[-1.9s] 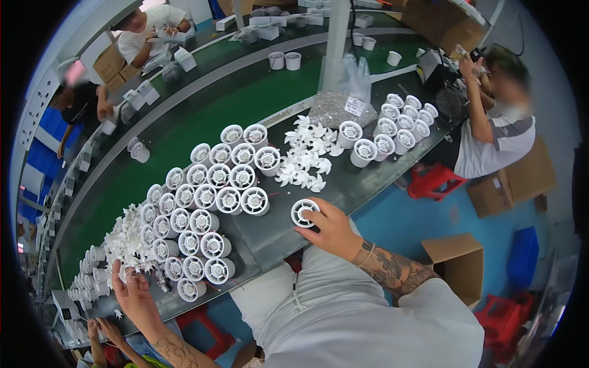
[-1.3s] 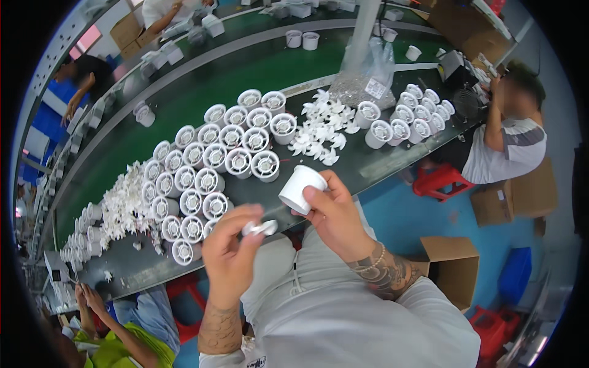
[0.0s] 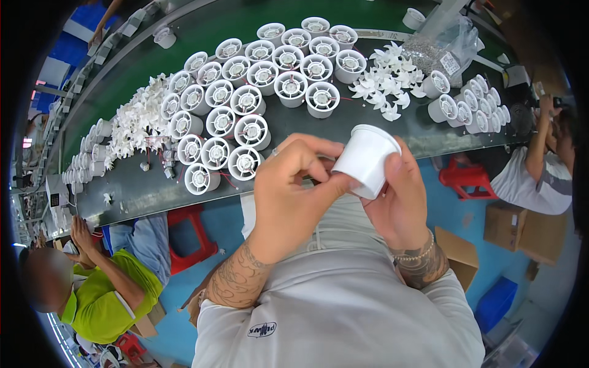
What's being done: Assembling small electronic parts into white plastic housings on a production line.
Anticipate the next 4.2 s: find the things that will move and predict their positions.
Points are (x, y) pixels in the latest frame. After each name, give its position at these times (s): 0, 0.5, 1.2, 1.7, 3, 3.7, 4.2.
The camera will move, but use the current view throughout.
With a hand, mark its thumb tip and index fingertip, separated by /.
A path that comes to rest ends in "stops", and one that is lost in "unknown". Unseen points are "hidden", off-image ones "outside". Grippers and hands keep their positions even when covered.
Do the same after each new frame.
white plastic fan housing: (366, 161) (372, 159) (364, 151) (358, 165) (492, 117) hidden hidden
small white fan blade: (351, 188) (365, 179) (350, 167) hidden hidden hidden hidden
white plastic fan housing: (414, 17) (414, 17) (414, 17) (414, 17) (414, 17) (372, 3) (376, 128)
left hand: (349, 182)/(320, 182) (368, 182)/(351, 152) (355, 178)/(354, 135) (346, 182)/(352, 149) (263, 196)/(264, 188) (157, 176)/(153, 172) (151, 144)/(143, 143)
right hand: (392, 155)/(379, 154) (398, 146)/(359, 140) (380, 144)/(377, 132) (374, 154)/(367, 142) (492, 110)/(498, 92) (377, 7)/(383, 4) (382, 144)/(389, 131)

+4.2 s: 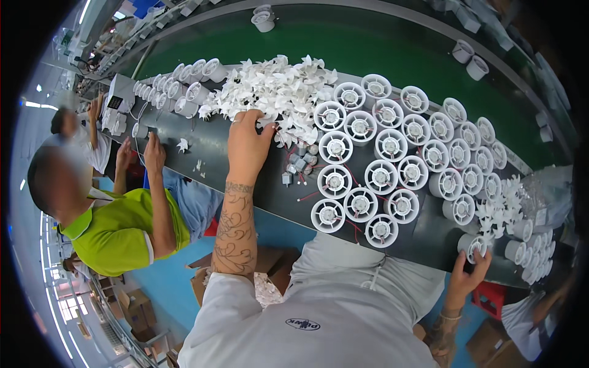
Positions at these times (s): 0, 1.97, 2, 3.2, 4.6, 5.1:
white plastic fan housing: (472, 247) (476, 235) (477, 240) (436, 300) (501, 237) (500, 245)
small white fan blade: (262, 122) (446, 255) (450, 265) (420, 310) hidden hidden
left hand: (271, 126)/(261, 118) (439, 262)/(443, 253) (440, 269)/(444, 260) (414, 310)/(414, 307) (276, 204)/(273, 196) (255, 181)/(254, 176)
right hand: (464, 252)/(475, 248) (479, 239)/(478, 220) (478, 241)/(476, 221) (453, 295)/(444, 286) (494, 245)/(512, 223) (501, 236)/(517, 211)

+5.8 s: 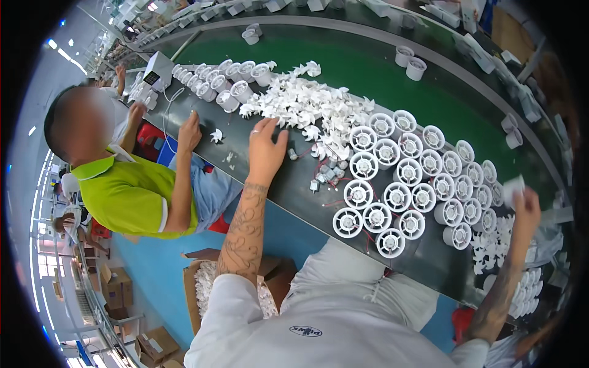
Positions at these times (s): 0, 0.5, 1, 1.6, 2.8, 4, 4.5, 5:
white plastic fan housing: (514, 191) (455, 274) (451, 271) (458, 273) (469, 294) (458, 299) (459, 303) (452, 303)
small white fan blade: hidden (285, 120) (273, 116) (273, 110) (448, 297) (434, 301) (443, 302) (437, 301)
left hand: (283, 132)/(278, 121) (291, 125)/(286, 123) (284, 125)/(279, 115) (272, 107)/(272, 106) (437, 294)/(450, 290) (435, 299)/(434, 284) (435, 302)/(441, 284) (428, 302)/(448, 284)
right hand: (518, 198)/(522, 192) (447, 278)/(457, 274) (432, 275)/(449, 271) (434, 272)/(450, 270) (476, 290)/(463, 268) (462, 295)/(456, 285) (470, 292)/(451, 273) (460, 290)/(443, 276)

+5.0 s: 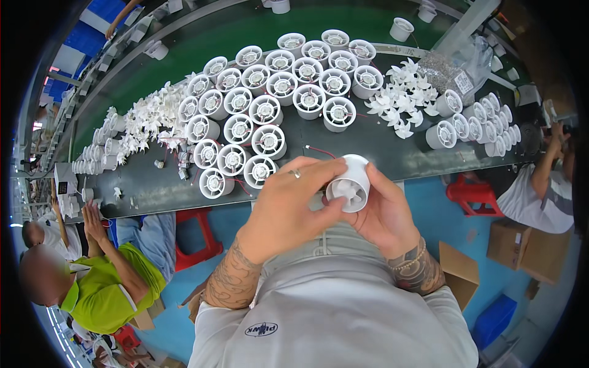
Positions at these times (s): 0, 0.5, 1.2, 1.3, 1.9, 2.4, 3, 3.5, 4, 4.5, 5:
white plastic fan housing: (349, 183) (339, 190) (363, 162) (362, 163) (366, 158) (369, 150) (359, 146) (360, 172) (352, 170) (329, 199) (334, 207)
small white fan blade: (347, 193) (336, 200) (364, 161) (363, 165) (367, 160) (369, 155) (419, 111) hidden hidden hidden hidden
left hand: (340, 202)/(341, 166) (335, 213)/(338, 174) (362, 163)/(361, 150) (366, 170)/(363, 154) (375, 171)/(370, 152) (380, 161)/(370, 147) (355, 144)/(349, 122) (342, 144)/(366, 146) (324, 155)/(346, 151) (318, 161)/(359, 163) (313, 167)/(342, 167)
right hand: (373, 162)/(339, 163) (363, 171)/(331, 173) (376, 160)/(373, 154) (377, 164)/(374, 158) (382, 151)/(383, 148) (388, 152)/(390, 150) (414, 117)/(419, 101) (360, 187)/(357, 148) (347, 193)/(349, 146) (335, 220)/(329, 179) (332, 232)/(332, 199)

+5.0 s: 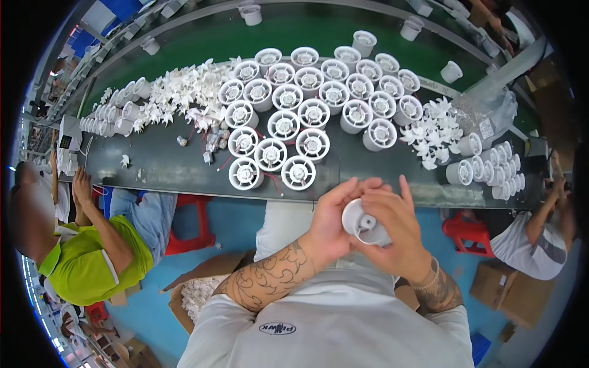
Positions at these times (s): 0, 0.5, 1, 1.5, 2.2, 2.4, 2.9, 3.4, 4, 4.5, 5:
white plastic fan housing: (367, 222) (376, 223) (400, 195) (399, 191) hidden hidden hidden hidden hidden hidden hidden
small motor with red wire: hidden (346, 206) (352, 204) (181, 156) (194, 146) (196, 145) hidden hidden hidden hidden hidden
white plastic fan housing: (451, 72) (451, 72) (451, 72) (451, 72) (451, 72) (451, 72) (411, 54) (392, 182) (395, 161) stops
white plastic fan housing: (364, 42) (364, 42) (364, 42) (364, 42) (364, 42) (364, 42) (364, 42) (304, 34) (346, 165) (350, 151) (350, 151)
white plastic fan housing: hidden hidden hidden hidden (470, 79) (470, 79) (470, 79) (470, 79) (439, 71) (474, 129) (421, 197)
left hand: (351, 180)/(378, 185) (343, 180)/(362, 190) (358, 206)/(359, 216) (190, 149)/(182, 139) (196, 153)/(191, 144) (195, 155)/(191, 146) (181, 139)/(178, 130) (303, 44)/(299, 28) (344, 188)/(353, 153) (231, 142)/(228, 133) (175, 114)/(170, 116)
right hand: (361, 244)/(375, 213) (354, 244)/(375, 191) (428, 190)/(406, 162) (391, 202)/(406, 173) unknown

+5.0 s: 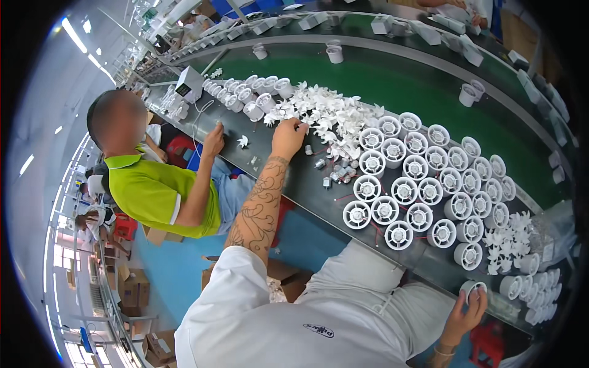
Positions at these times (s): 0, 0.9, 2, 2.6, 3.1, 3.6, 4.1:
white plastic fan housing: (472, 293) (470, 296) (467, 284) (466, 290) (471, 292) (487, 317) (523, 320)
small white fan blade: (299, 126) (303, 141) (454, 294) (452, 299) (460, 301) hidden hidden
left hand: (307, 126)/(301, 125) (306, 146)/(307, 143) (450, 295)/(456, 287) (450, 303)/(450, 295) (453, 302)/(455, 287) (433, 321)/(456, 301) (406, 279)/(412, 274)
right hand: (465, 295)/(474, 291) (459, 288)/(474, 291) (495, 281)/(475, 266) (491, 288)/(471, 269) (496, 287)/(476, 271) (487, 314)/(492, 315) (527, 309)/(539, 303)

